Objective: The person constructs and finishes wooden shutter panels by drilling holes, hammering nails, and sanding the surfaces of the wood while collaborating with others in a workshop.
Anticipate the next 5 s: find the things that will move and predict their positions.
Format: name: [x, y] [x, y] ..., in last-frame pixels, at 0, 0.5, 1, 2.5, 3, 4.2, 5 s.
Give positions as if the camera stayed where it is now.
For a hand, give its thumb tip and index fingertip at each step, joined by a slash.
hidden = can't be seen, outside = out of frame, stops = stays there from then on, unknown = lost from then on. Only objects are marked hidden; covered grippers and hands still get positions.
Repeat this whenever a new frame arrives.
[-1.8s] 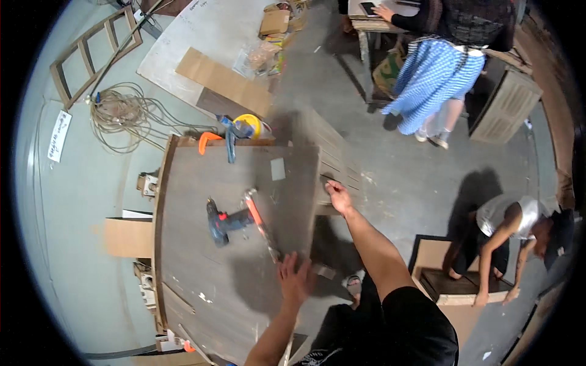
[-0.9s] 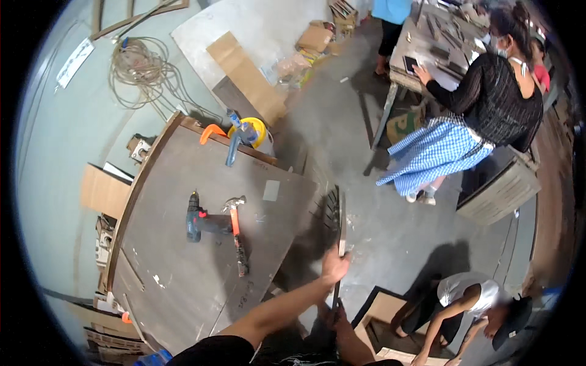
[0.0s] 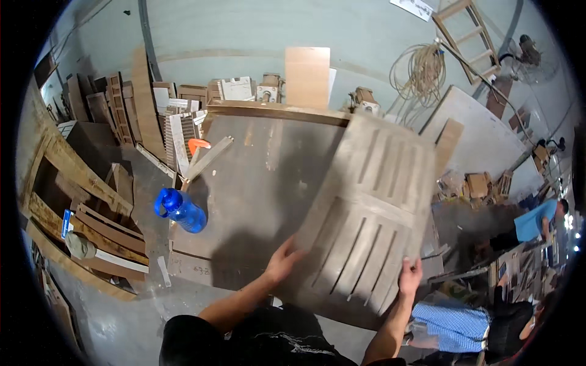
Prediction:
slotted wooden shutter panel: [368, 210] [323, 184] [320, 188] [320, 188] [319, 184] [319, 188] [324, 180]
left hand: [301, 252]/[297, 238] [283, 229]/[274, 220] [288, 235]/[278, 220] [289, 172]/[276, 161] [288, 171]/[275, 160] [291, 169]/[278, 157] [276, 224]/[275, 219]
right hand: [406, 259]/[410, 252] [362, 211]/[367, 204] [356, 214]/[362, 204] [353, 182]/[357, 177] [356, 174]/[358, 176] [355, 179]/[358, 174] [368, 216]/[375, 216]

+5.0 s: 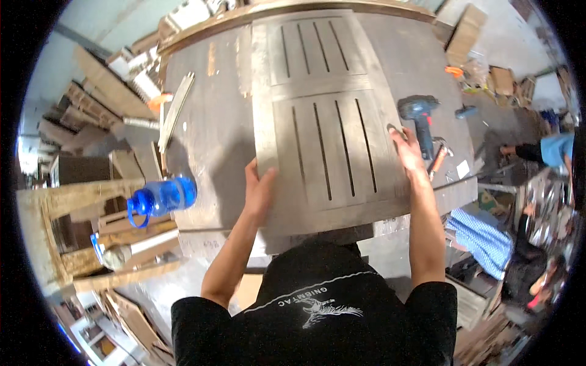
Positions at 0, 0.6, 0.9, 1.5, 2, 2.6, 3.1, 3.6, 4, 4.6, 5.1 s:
slotted wooden shutter panel: [322, 89] [455, 163] [457, 277] outside outside outside [326, 345] [328, 332] [342, 328] stops
left hand: [270, 169]/[268, 160] [265, 250]/[257, 205] [276, 250]/[282, 231] [318, 312]/[335, 316] [336, 346]/[344, 350] [321, 349]/[323, 346] [315, 333]/[319, 330] [292, 289]/[291, 281] [315, 263]/[326, 255] [335, 233]/[349, 209] [333, 232]/[346, 215]
right hand: [390, 132]/[400, 128] [450, 268]/[458, 254] [412, 341]/[412, 334] outside [290, 361]/[295, 360] [303, 358]/[304, 346] [310, 330]/[310, 331] [321, 336]/[323, 330] [332, 333]/[330, 326] [363, 272]/[364, 268] [425, 179]/[436, 176]

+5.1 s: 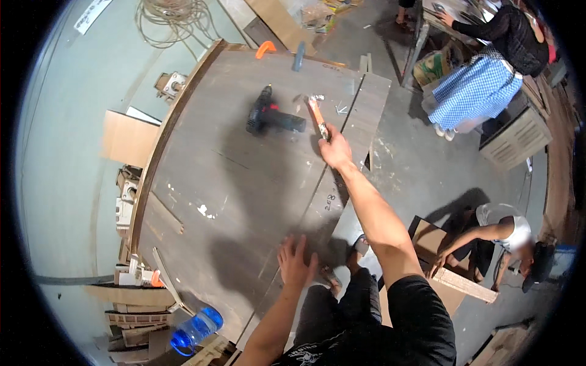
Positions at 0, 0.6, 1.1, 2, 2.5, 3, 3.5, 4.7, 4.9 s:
orange-handled claw hammer: [320, 122] [338, 272] [322, 268] [340, 235] [337, 210] [362, 200] [388, 218] [326, 279] [309, 287]
left hand: [315, 255]/[305, 235] [303, 241]/[297, 225] [293, 239]/[292, 225] [288, 236]/[286, 222] [287, 241]/[287, 227] [289, 243]/[290, 229] [293, 243]/[292, 231] [291, 237]/[293, 223] [288, 250]/[288, 233]
right hand: [321, 142]/[330, 126] [329, 284]/[325, 286] [321, 277]/[318, 277] [331, 246]/[327, 244] [335, 224]/[327, 223] [359, 211]/[349, 211] [375, 220]/[365, 223] [319, 283]/[312, 287] [301, 290]/[294, 295]

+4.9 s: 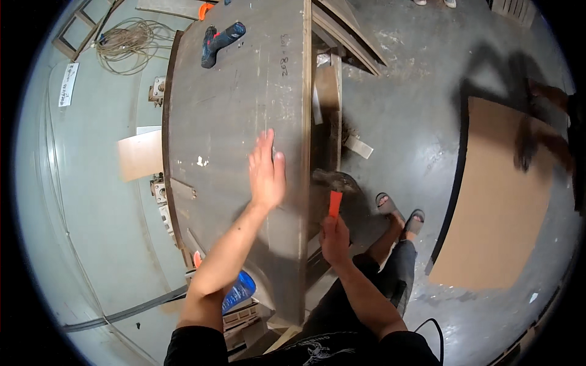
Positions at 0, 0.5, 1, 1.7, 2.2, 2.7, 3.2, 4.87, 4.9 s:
orange-handled claw hammer: [334, 207] [355, 236] [320, 207] [421, 182] [337, 137] [333, 119] [423, 201] [413, 18] [415, 19]
left hand: [277, 157]/[269, 136] [273, 168]/[269, 147] [269, 169]/[265, 148] [273, 172]/[269, 150] [273, 173]/[269, 151] [275, 178]/[270, 154] [285, 178]/[273, 155] outside outside
right hand: [328, 216]/[324, 227] [354, 247]/[346, 241] [360, 226]/[348, 223] [396, 177]/[379, 177] [366, 147]/[355, 150] [339, 126]/[336, 132] [421, 208]/[420, 214] [411, 26]/[416, 32] [416, 30]/[422, 37]

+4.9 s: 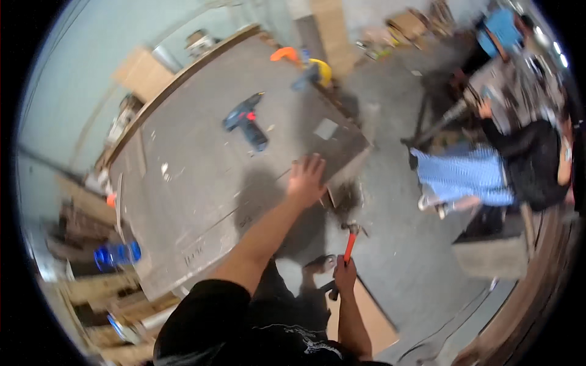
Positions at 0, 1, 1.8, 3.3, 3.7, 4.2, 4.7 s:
orange-handled claw hammer: [349, 251] [288, 248] [184, 199] stops
blue cordless drill: [245, 120] [245, 120] [245, 120] [294, 130] [297, 120] [303, 179] [236, 175]
left hand: [323, 183]/[320, 160] [206, 269]/[191, 250] [189, 287]/[173, 272] [276, 146]/[280, 141] [238, 163]/[244, 162] [215, 219]/[219, 216] [222, 255]/[231, 256]
right hand: [340, 255]/[340, 258] [294, 253]/[296, 248] [201, 194]/[203, 179] [286, 140]/[295, 129] [283, 131]/[290, 122] [300, 184]/[297, 179] [219, 187]/[242, 168]

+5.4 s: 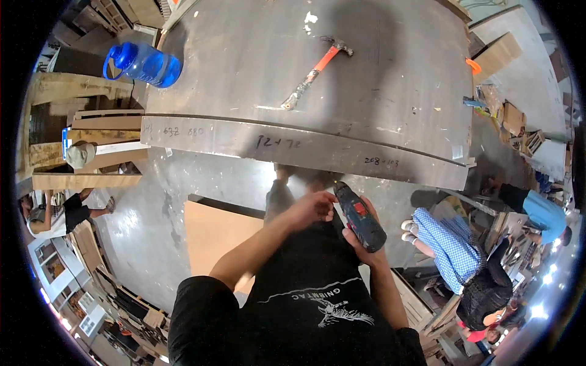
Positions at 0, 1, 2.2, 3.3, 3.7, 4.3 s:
blue cordless drill: [360, 218] [277, 185] [259, 176] [282, 185] [315, 213] [344, 241]
left hand: [327, 196]/[334, 198] [273, 172]/[296, 176] [270, 174]/[298, 183] [279, 180]/[298, 185] [276, 177]/[290, 176] [311, 173]/[323, 179]
right hand: [344, 231]/[364, 199] [278, 205]/[292, 166] [274, 204]/[285, 163] [294, 205]/[308, 171] [311, 234]/[334, 193] [323, 255]/[344, 219]

